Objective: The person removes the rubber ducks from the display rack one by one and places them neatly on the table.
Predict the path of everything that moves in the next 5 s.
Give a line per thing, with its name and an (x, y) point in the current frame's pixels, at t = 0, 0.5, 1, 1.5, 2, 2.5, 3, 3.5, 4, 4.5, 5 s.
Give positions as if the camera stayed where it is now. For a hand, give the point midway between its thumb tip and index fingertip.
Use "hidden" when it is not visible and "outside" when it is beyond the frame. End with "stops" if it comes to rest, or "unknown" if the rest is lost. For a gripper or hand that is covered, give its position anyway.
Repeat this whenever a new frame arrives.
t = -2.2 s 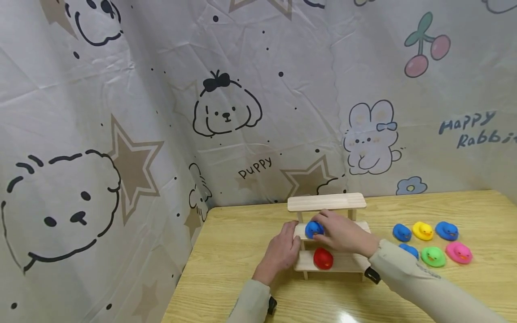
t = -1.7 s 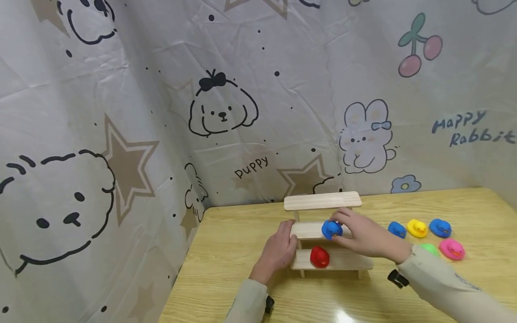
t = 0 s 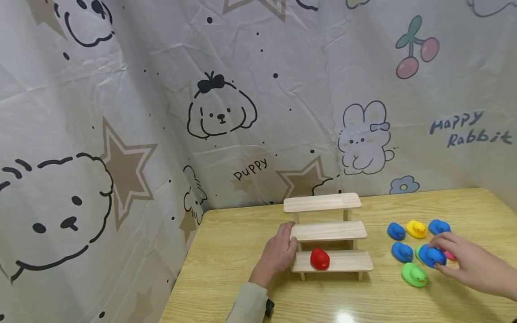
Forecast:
blue rubber duck: (431, 256) (447, 271) (450, 284) (444, 281) stops
right hand: (425, 258) (439, 272) (440, 283) (436, 279) (430, 278) (407, 267) (393, 261) (385, 263) (381, 260) (365, 253) (338, 249)

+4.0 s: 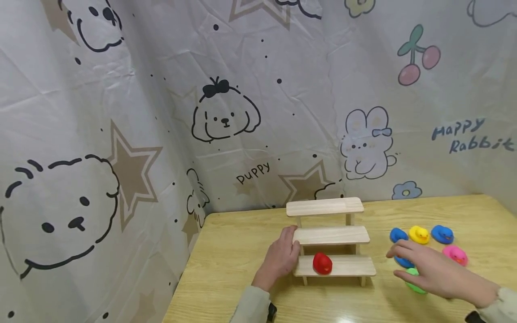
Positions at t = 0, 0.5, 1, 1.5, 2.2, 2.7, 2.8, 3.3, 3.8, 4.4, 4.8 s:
red rubber duck: (322, 264) (322, 264) (322, 264) (322, 264) (323, 263) (322, 264) (322, 264) (323, 265) (327, 264) (346, 259) (354, 256)
right hand: (384, 265) (367, 257) (341, 253) (324, 256) (318, 262) (318, 264) (318, 264) (318, 265) (323, 264) (341, 260) (349, 256)

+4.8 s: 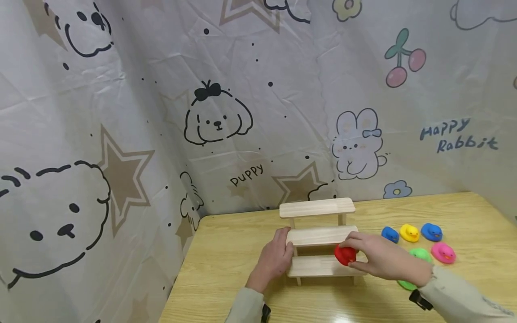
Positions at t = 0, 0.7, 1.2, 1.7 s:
red rubber duck: (346, 255) (397, 243) (445, 253) hidden
right hand: (341, 256) (390, 246) (436, 256) unknown

